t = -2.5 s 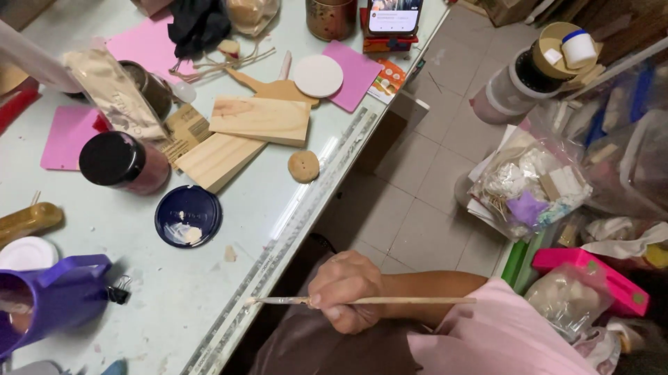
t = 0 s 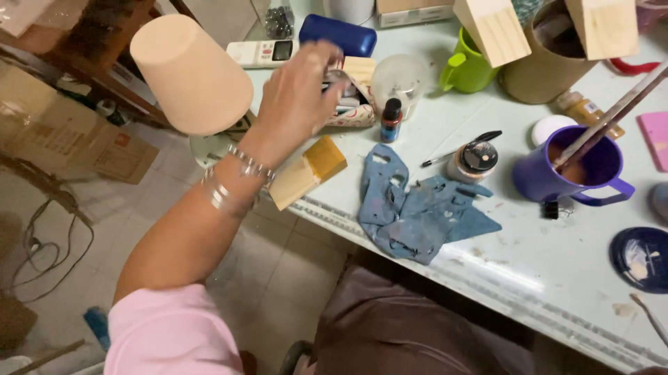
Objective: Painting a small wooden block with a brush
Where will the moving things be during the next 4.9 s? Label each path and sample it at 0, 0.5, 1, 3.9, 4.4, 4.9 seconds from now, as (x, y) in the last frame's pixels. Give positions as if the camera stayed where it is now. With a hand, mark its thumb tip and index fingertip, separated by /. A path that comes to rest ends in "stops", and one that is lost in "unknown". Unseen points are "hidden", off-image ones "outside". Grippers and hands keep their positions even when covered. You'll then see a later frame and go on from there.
wooden wedge block half painted cream: (608, 25) (608, 25) (608, 25) (451, 230) (476, 294) (520, 287)
left hand: (348, 83)/(339, 62) outside outside (458, 268)/(450, 232) (484, 309)/(480, 291) (483, 286)/(497, 279)

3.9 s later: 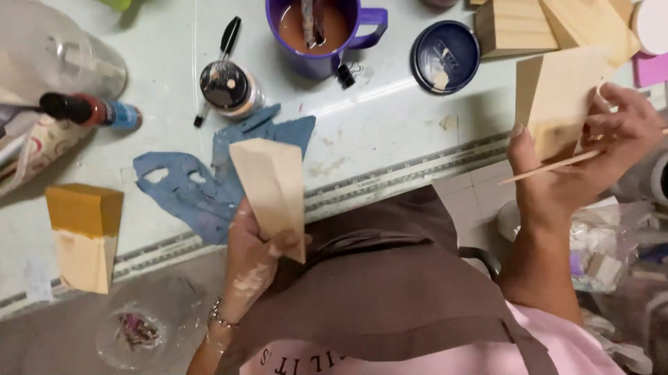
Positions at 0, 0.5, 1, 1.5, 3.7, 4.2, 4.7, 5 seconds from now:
long wooden paintbrush: (590, 155) (593, 180) (596, 204) (594, 81) outside outside outside outside
wooden wedge block half painted cream: (273, 193) (344, 209) (357, 193) (358, 200) (385, 207) stops
wooden wedge block half painted cream: (558, 102) (543, 130) stops
left hand: (298, 236)/(277, 189) (347, 244)/(342, 215) (335, 221)/(337, 214) (345, 219)/(335, 205) unknown

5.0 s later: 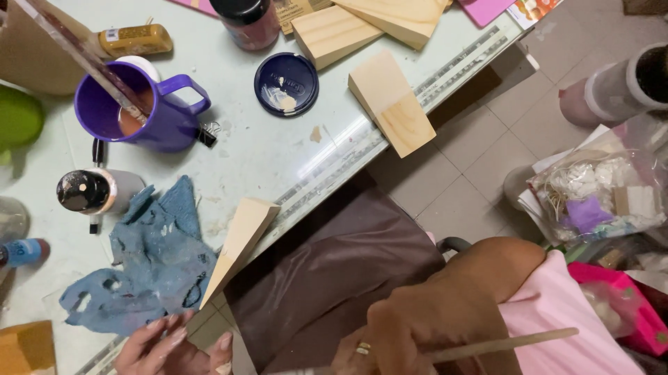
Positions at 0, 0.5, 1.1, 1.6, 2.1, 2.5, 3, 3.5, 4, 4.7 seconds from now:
long wooden paintbrush: (438, 356) (568, 206) (513, 136) (325, 43) (321, 61) (344, 222) (349, 250) (375, 260) (353, 266) (359, 243)
wooden wedge block half painted cream: (241, 243) (241, 243) (224, 250) (226, 248) (221, 251) (217, 251) (211, 257) (217, 258) stops
round biscuit: hidden (522, 90) (421, 73) stops
left hand: (229, 329)/(183, 324) (239, 303)/(183, 294) (229, 270)/(210, 261) (229, 271)/(213, 260) (224, 280)/(209, 269) (230, 279)/(204, 277) (216, 293)/(221, 276) (220, 301)/(232, 281) (221, 299)/(235, 281) (224, 292)/(234, 279)
right hand: outside/(462, 366) (503, 141)/(525, 154) (478, 78)/(460, 66) (287, 76)/(295, 86) (294, 73)/(296, 76) (312, 224)/(317, 215) (296, 250)/(300, 244) (311, 260)/(314, 254) (293, 257)/(305, 261) (301, 248)/(313, 253)

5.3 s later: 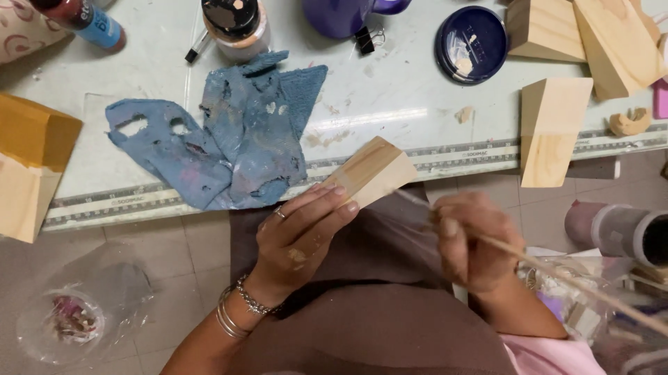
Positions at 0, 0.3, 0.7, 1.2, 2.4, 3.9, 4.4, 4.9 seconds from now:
long wooden paintbrush: (534, 260) (538, 253) (494, 279) (471, 295) (547, 231) (508, 248) (512, 256) (555, 246)
right hand: (448, 221)/(439, 230) (470, 214)/(454, 216) (438, 247)/(432, 230) (413, 258)/(415, 246) (473, 206)/(474, 196) (418, 217)/(417, 211) (414, 215)/(411, 204) (480, 208)/(480, 204)

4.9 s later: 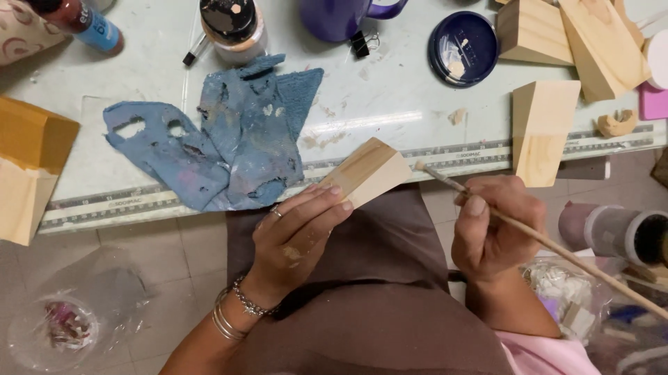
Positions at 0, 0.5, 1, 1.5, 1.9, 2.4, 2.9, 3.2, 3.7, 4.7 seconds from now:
long wooden paintbrush: (545, 241) (539, 249) (560, 236) (466, 261) (470, 267) (510, 205) (524, 201) (505, 211) (497, 225) (447, 282)
wooden wedge block half painted cream: (362, 175) (365, 174) (358, 171) (348, 172) stops
left hand: (333, 211)/(352, 203) (335, 211)/(350, 206) (330, 196)/(329, 176) (332, 191)/(310, 188) (332, 192)/(312, 188) (335, 197)/(316, 189) stops
right hand: (472, 205)/(472, 202) (466, 213)/(475, 213) (512, 201)/(517, 190) (415, 229)/(409, 220) (410, 231)/(407, 223) (453, 175)/(451, 173) (468, 168)/(460, 171) (443, 179)/(436, 179) (439, 195)/(434, 189) (395, 246)/(393, 235)

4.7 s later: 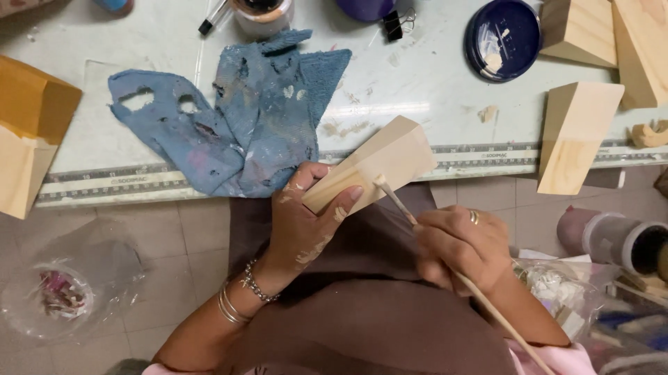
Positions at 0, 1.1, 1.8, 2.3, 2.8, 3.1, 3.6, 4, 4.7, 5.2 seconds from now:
long wooden paintbrush: (475, 292) (542, 256) (567, 233) (529, 249) (551, 223) (531, 251) (563, 234) (555, 247) (552, 256) (538, 244)
right hand: (419, 248)/(419, 238) (476, 220)/(461, 227) (505, 201)/(497, 200) (486, 200)/(478, 200) (483, 190)/(476, 190) (464, 208)/(457, 212) (499, 190)/(497, 188) (488, 200)/(482, 199) (484, 227)/(472, 237) (470, 206)/(461, 212)

